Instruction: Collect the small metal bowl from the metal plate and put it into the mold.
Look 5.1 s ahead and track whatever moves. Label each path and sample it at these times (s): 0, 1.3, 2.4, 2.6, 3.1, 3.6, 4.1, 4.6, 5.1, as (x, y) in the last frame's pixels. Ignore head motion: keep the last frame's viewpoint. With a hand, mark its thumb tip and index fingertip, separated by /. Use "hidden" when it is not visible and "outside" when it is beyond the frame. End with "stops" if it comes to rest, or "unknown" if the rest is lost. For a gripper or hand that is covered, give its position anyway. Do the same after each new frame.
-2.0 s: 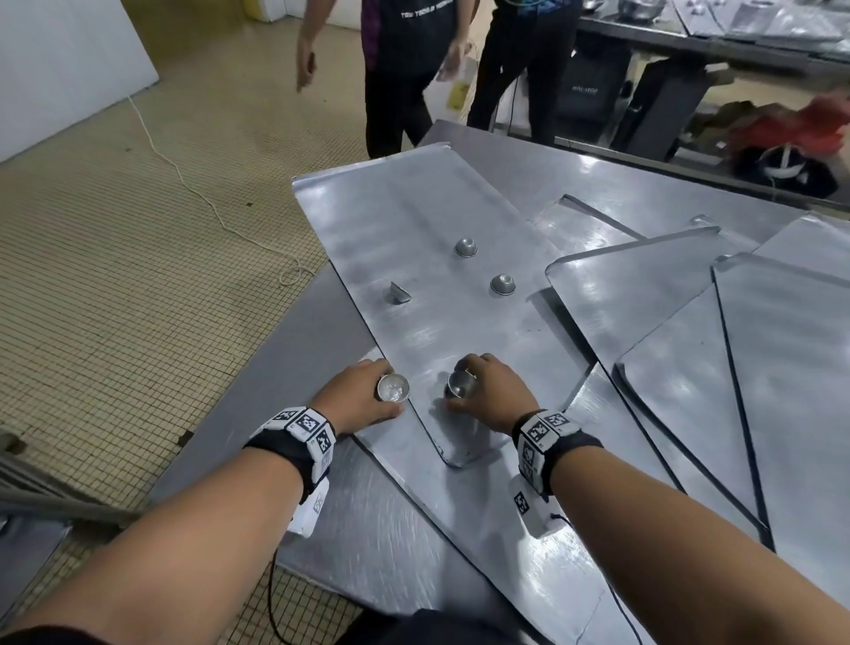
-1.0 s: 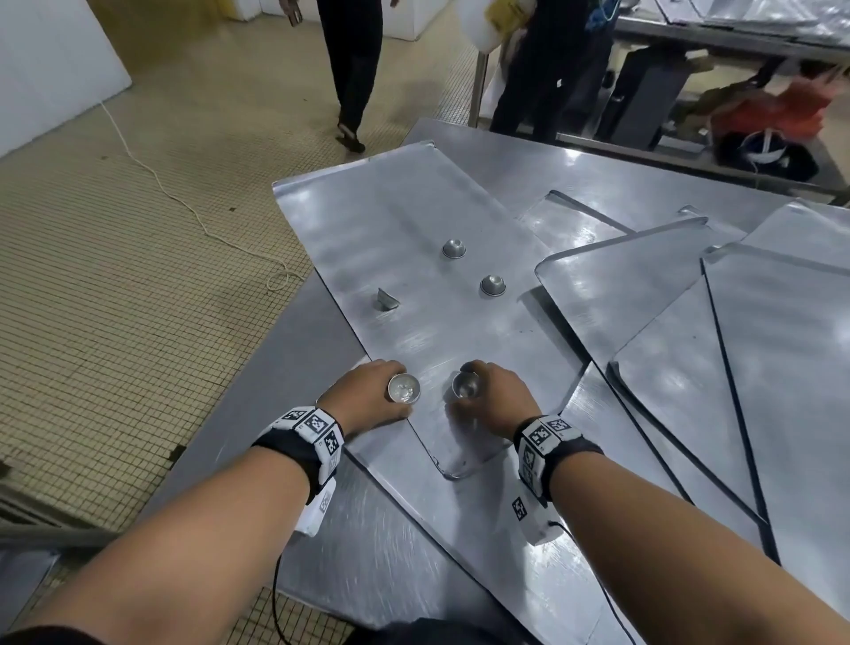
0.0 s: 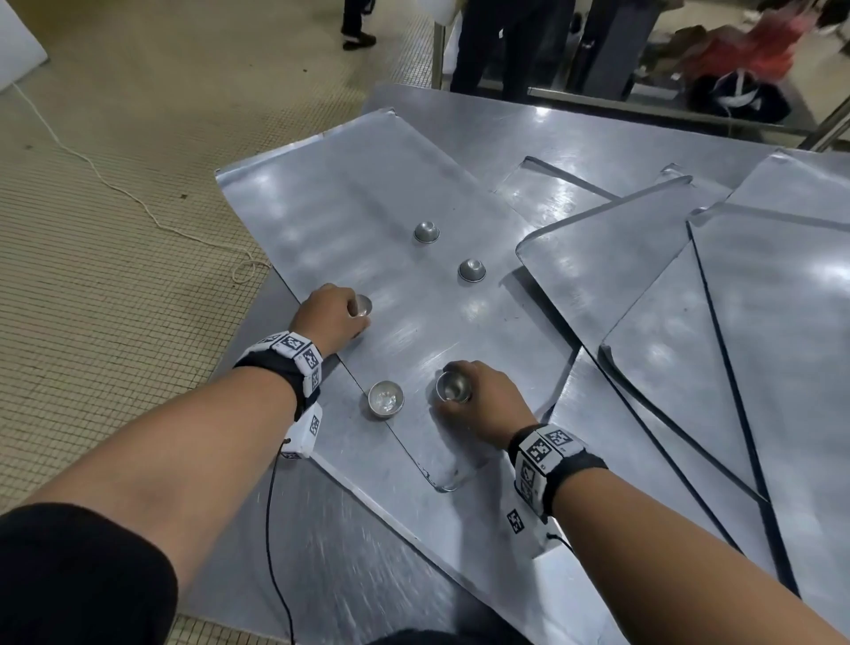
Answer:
small metal bowl: (359, 307) (389, 385) (401, 376) stops
small metal bowl: (426, 231) (426, 231) (426, 231) (426, 231) (429, 234) (424, 277) (393, 310) (393, 326) (391, 327)
small metal bowl: (471, 270) (471, 270) (471, 270) (471, 270) (474, 270) (474, 294) (465, 314) (469, 328) (471, 329)
left hand: (365, 322)/(351, 320) (397, 418)/(391, 378) (411, 298)/(402, 280) (413, 264)/(405, 239) (431, 250)/(428, 223) (429, 285)/(426, 260) (402, 320)/(397, 298) (399, 342)/(389, 308) (408, 340)/(391, 324)
right hand: (439, 395)/(448, 393) (441, 403)/(451, 399) (476, 289)/(484, 277) (475, 275)/(479, 255) (473, 279)/(473, 262) (466, 304)/(475, 284) (460, 320)/(465, 303) (465, 343)/(469, 324) (456, 343)/(468, 328)

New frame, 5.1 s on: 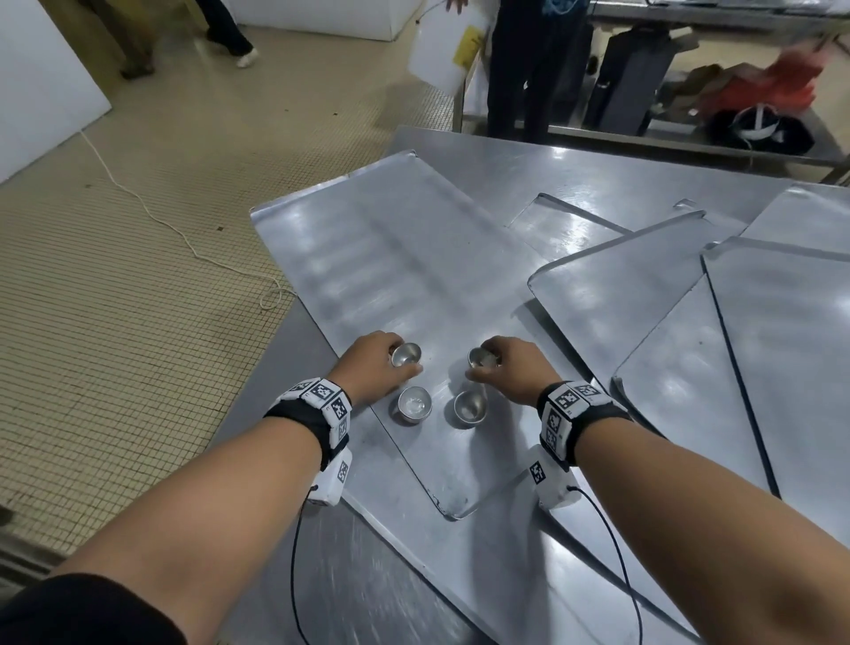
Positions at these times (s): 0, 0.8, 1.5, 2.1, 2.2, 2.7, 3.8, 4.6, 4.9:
small metal bowl: (405, 355) (412, 404) (419, 410) (523, 438) (572, 451) outside outside outside outside
small metal bowl: (482, 359) (475, 411) (477, 424) (586, 447) (637, 467) outside outside outside outside
left hand: (421, 368)/(405, 352) (426, 420)/(416, 392) (427, 428)/(413, 414) (523, 463)/(525, 423) (574, 477)/(579, 420) outside outside outside outside
right hand: (467, 372)/(480, 357) (467, 420)/(472, 402) (467, 435)/(476, 414) (568, 475)/(576, 427) (617, 492)/(624, 439) outside outside outside outside

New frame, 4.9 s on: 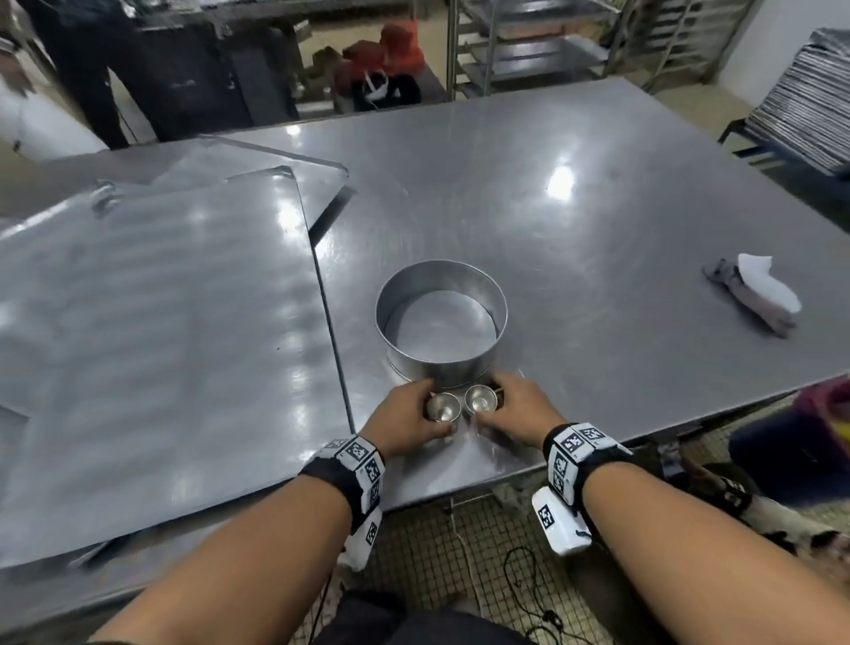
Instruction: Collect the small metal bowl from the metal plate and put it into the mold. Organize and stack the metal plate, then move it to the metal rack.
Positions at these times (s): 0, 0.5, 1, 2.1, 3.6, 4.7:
rectangular metal baking tray: (179, 332) (179, 332) (179, 332) (185, 331) (191, 242) (164, 236)
left hand: (457, 429)/(440, 404) (462, 433)/(445, 402) (369, 369)/(351, 356) (87, 384)/(56, 379) (79, 251)/(68, 231) (32, 337)/(6, 352)
right hand: (476, 418)/(476, 390) (479, 421)/(479, 391) (409, 324)/(419, 333) (285, 352)/(305, 329) (241, 277)/(276, 262) (256, 334)/(265, 333)

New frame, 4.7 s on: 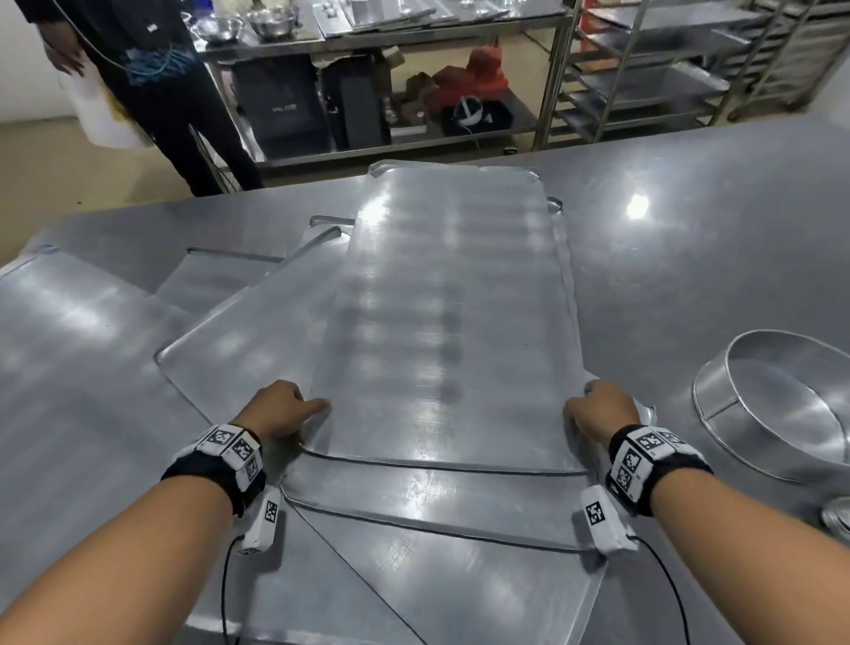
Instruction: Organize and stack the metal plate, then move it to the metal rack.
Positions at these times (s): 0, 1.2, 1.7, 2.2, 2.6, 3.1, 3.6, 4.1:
rectangular metal baking tray: (452, 293) (468, 284) (464, 286) (465, 298) (471, 317) (481, 357) (476, 366) (455, 349)
rectangular metal baking tray: (445, 503) (445, 503) (445, 503) (445, 503) (442, 500) (436, 525) (432, 533) (442, 529)
left hand: (327, 401)/(300, 416) (370, 311)/(354, 292) (347, 356)/(334, 345) (372, 438)/(353, 407) (380, 509)/(360, 467) (369, 528)/(345, 512) (370, 532)/(334, 515) (338, 443)/(302, 419)
right hand: (576, 409)/(577, 407) (569, 352)/(572, 335) (566, 382)/(575, 374) (529, 444)/(537, 428) (497, 525)/(502, 479) (504, 546)/(502, 517) (507, 546)/(503, 543) (569, 474)/(602, 446)

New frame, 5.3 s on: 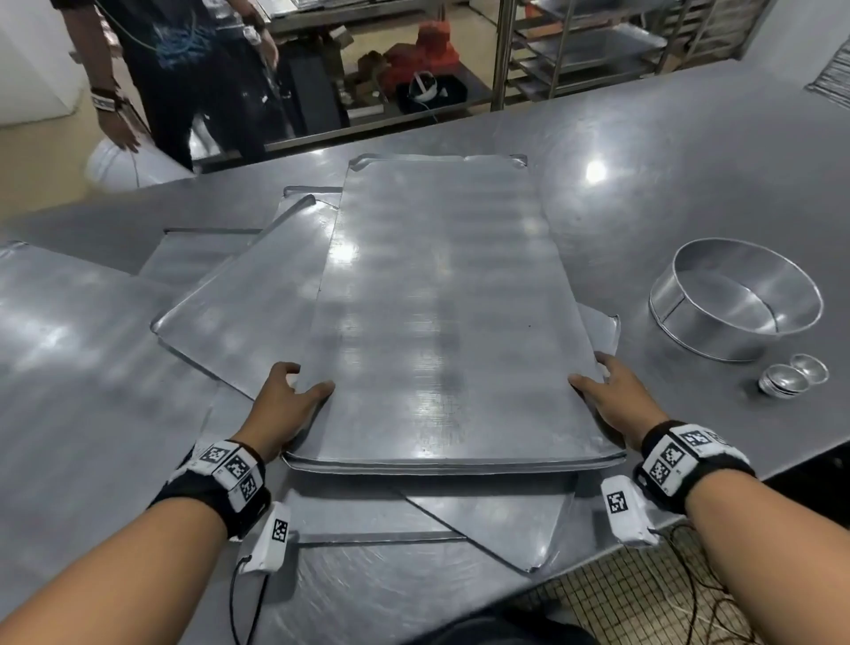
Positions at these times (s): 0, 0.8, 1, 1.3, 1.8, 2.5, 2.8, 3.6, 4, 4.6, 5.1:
rectangular metal baking tray: (442, 290) (525, 368) (538, 393) (542, 412) (530, 414) (576, 477) (604, 509) (601, 506) (591, 497) (614, 513) (657, 520)
rectangular metal baking tray: (452, 469) (575, 575) (603, 613) (622, 639) outside outside outside outside outside outside outside
left hand: (334, 380)/(304, 370) (428, 503)/(389, 499) (447, 549)/(407, 543) (461, 581)/(421, 580) (462, 584)/(414, 572) outside outside outside outside outside outside
right hand: (569, 373)/(582, 354) (672, 436)/(675, 415) (694, 453)/(693, 431) (698, 469)/(692, 442) (708, 484)/(712, 463) (758, 542)/(748, 510) (783, 561)/(772, 528) (780, 536)/(754, 506) (765, 511)/(748, 497) (783, 521)/(776, 516) (836, 508)/(821, 493)

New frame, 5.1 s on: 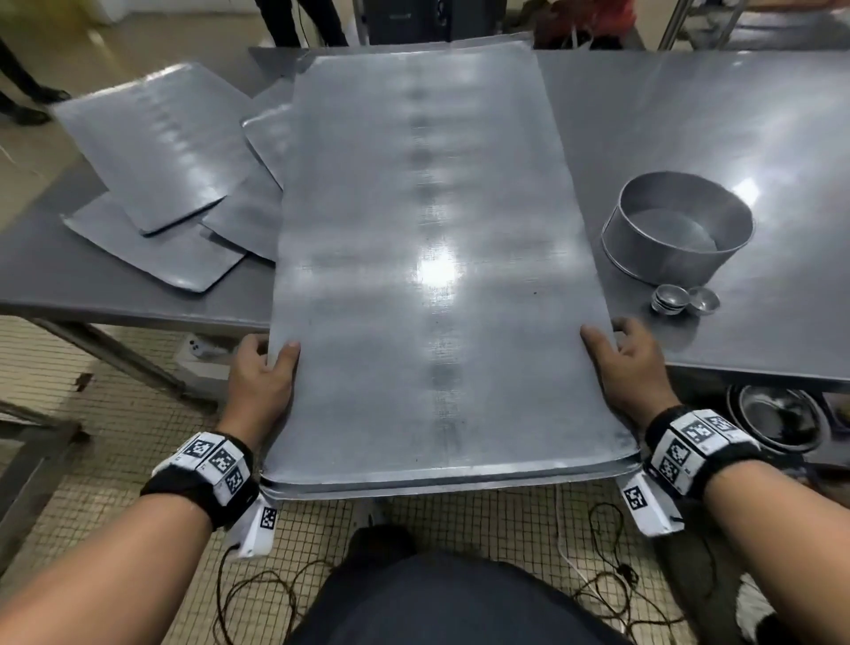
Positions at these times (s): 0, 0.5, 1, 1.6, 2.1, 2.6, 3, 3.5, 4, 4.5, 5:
rectangular metal baking tray: (432, 255) (327, 92) outside outside outside outside outside outside outside outside outside
rectangular metal baking tray: (449, 487) (395, 394) (193, 306) outside (21, 413) (62, 497) (4, 531) outside outside outside outside
left hand: (296, 339)/(283, 342) (154, 249)/(144, 250) outside outside outside outside outside outside outside outside outside
right hand: (585, 324)/(592, 326) (551, 184)/(555, 190) (308, 18)/(319, 4) outside outside outside outside outside outside outside outside

